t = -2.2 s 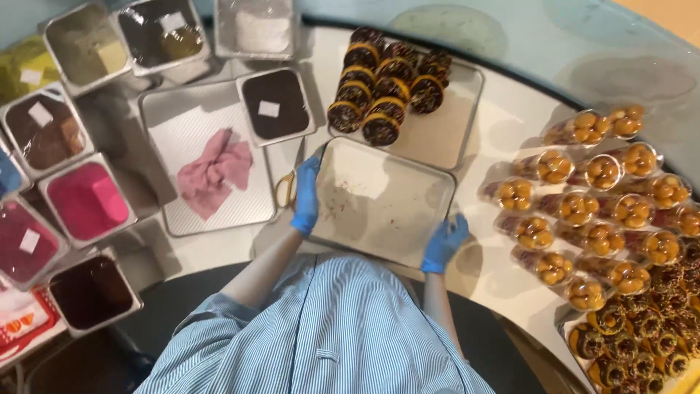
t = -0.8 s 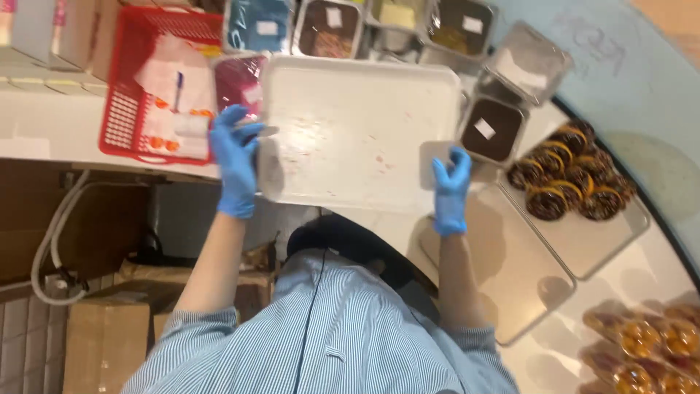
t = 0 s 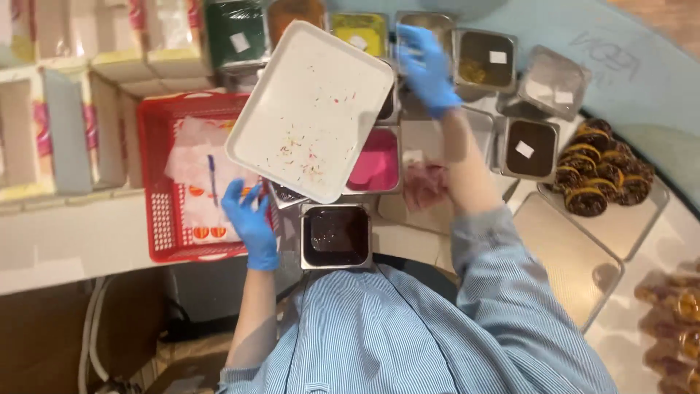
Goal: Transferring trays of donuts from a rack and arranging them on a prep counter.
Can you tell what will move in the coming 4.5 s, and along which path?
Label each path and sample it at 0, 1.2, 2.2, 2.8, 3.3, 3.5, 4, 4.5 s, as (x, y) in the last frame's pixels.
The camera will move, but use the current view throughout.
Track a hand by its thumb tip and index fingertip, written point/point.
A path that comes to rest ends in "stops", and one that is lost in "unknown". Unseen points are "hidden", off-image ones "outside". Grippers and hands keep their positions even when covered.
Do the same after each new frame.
white plastic tray: (311, 111) (343, 131) (343, 131) hidden hidden hidden hidden hidden
pink cloth: (427, 185) (502, 268) hidden (405, 129) hidden hidden hidden hidden
left hand: (239, 194)/(236, 179) (513, 266)/(525, 261) (502, 258)/(495, 260) (453, 150)/(439, 129) outside outside outside outside
right hand: (400, 47)/(403, 30) (537, 305)/(558, 271) (500, 339)/(484, 307) outside outside outside outside outside

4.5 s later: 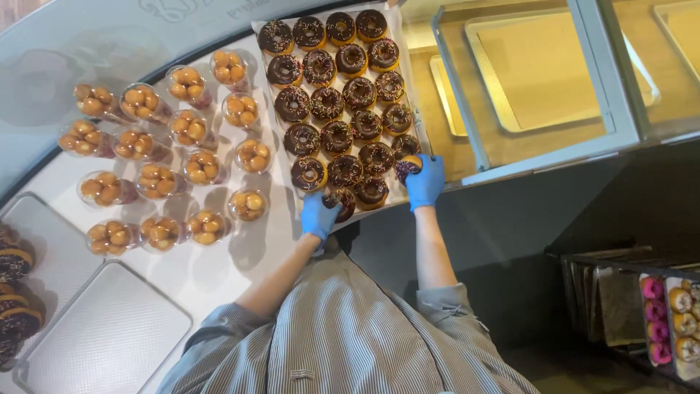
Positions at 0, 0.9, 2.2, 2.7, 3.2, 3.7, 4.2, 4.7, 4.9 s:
small bunch of chocolate donuts: (340, 202) (382, 188) (2, 273) (2, 281) (3, 293) stops
stack of chocolate sprinkle donuts: (409, 166) (410, 177) (375, 187) (14, 198) (19, 216) outside (10, 233) stops
pair of chocolate sprinkle donuts: (345, 171) (345, 171) (345, 171) (345, 171) (345, 171) (345, 171) (340, 174) (322, 181) (324, 185)
left hand: (341, 205)/(328, 194) (379, 185)/(378, 192) (26, 273)/outside (32, 277)/outside outside (7, 232)/outside (30, 250)/outside outside outside
right hand: (411, 167)/(417, 156) (407, 175)/(422, 154) (376, 189)/(393, 173) (26, 209)/(8, 183) (29, 230)/(6, 186) outside (342, 162)/(352, 156) (328, 182)/(333, 166) (325, 188)/(329, 171)

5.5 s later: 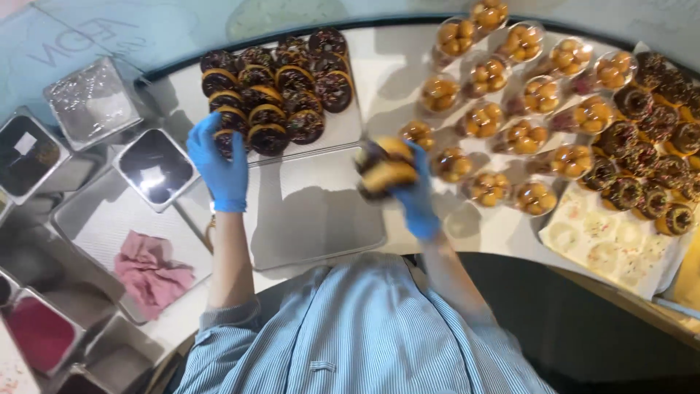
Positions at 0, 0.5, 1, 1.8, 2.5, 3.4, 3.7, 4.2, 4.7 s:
paper-lined tray of chocolate donuts: (640, 175) (640, 175) (640, 175) (637, 181) (647, 220) outside outside outside outside
pair of chocolate sprinkle donuts: (385, 167) (330, 129) (330, 134) (330, 134) (330, 134) hidden hidden hidden hidden
left hand: (235, 136)/(217, 116) (225, 148)/(210, 127) (309, 154)/(299, 146) (511, 275)/(509, 267) (558, 214)/(582, 220) (532, 380)/(541, 390) outside outside outside
right hand: (390, 174)/(402, 144) (333, 136)/(354, 106) (415, 217)/(419, 205) (574, 267)/(559, 265) (581, 299)/(585, 295) outside outside outside outside

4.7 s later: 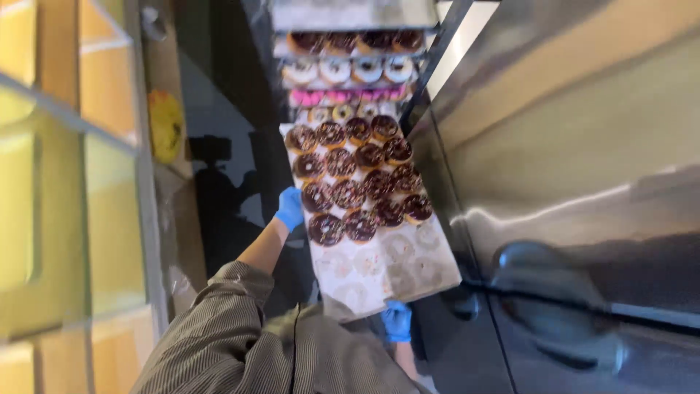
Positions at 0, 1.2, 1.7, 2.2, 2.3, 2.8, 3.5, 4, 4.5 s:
paper-lined tray of chocolate donuts: (366, 213) (379, 146) (392, 70) (392, 70) (392, 70) (392, 119) (390, 138) hidden hidden
left hand: (300, 188)/(312, 185) (275, 262)/(273, 252) (334, 194)/(356, 185) (332, 224)/(321, 218) (319, 248)/(308, 247) (274, 339)/(285, 343) (296, 339)/(286, 350) (290, 333)/(281, 347) (279, 333)/(273, 344)
right hand: (392, 303)/(393, 291) (368, 190)/(360, 179) (355, 194)/(348, 193) (405, 154)/(379, 151) (415, 147)/(390, 142) (420, 137)/(403, 137) (415, 136)/(399, 137) (408, 208)/(398, 208) (402, 183)/(402, 177)

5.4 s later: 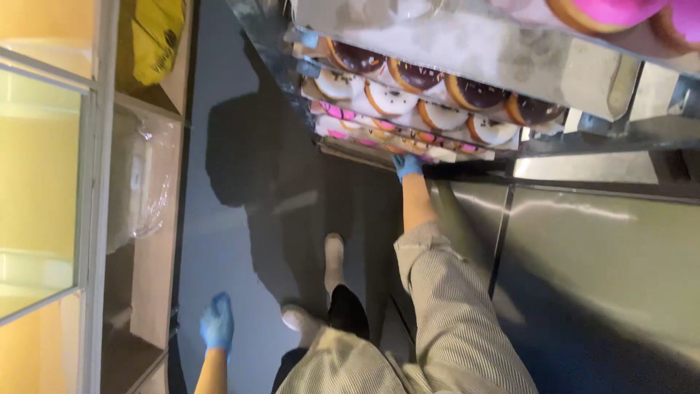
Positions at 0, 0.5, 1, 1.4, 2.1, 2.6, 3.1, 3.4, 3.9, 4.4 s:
tray of pink and chocolate donuts: (377, 146) (358, 192) (364, 256) (371, 312) outside outside outside outside outside outside
pair of pink drizzled donuts: hidden (313, 272) (313, 272) (313, 272) (313, 272) (313, 272) (313, 272) (313, 272) (313, 272) outside
pair of pink drizzled donuts: hidden (411, 293) (411, 293) (411, 293) (411, 293) (411, 293) (411, 293) (411, 293) (411, 293) outside
left hand: (226, 296)/(222, 293) (283, 218)/(282, 212) (282, 307)/(302, 309) outside outside outside outside outside outside outside
right hand: (410, 143)/(405, 141) (378, 254)/(384, 243) (404, 361)/(396, 354) outside outside outside outside outside outside outside

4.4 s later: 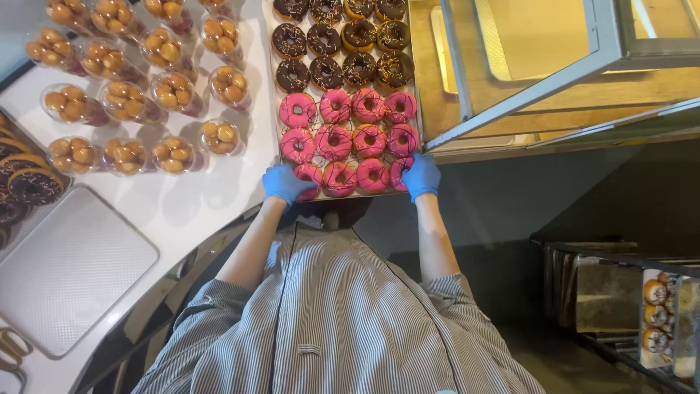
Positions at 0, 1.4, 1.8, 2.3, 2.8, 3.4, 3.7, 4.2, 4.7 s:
pair of pink drizzled donuts: (306, 181) (339, 192) (334, 168) (329, 181) (346, 179) (380, 177) (380, 177) (352, 181) (303, 200)
pair of pink drizzled donuts: (404, 174) (376, 183) (393, 158) (425, 155) (441, 162) (456, 165) (462, 174) (426, 170) (364, 142)
left hand: (317, 186)/(292, 173) (347, 197)/(333, 169) (335, 170)/(337, 153) (330, 187)/(313, 173) (402, 176)/(404, 158) (420, 173)/(432, 171) (389, 179)/(388, 175) (335, 190)/(315, 157) (312, 202)/(297, 177)
right hand: (405, 169)/(414, 159) (376, 186)/(381, 164) (404, 158)/(394, 142) (432, 157)/(428, 144) (454, 163)/(448, 147) (469, 169)/(449, 150) (476, 175)/(459, 164) (431, 175)/(431, 162) (372, 144)/(366, 128)

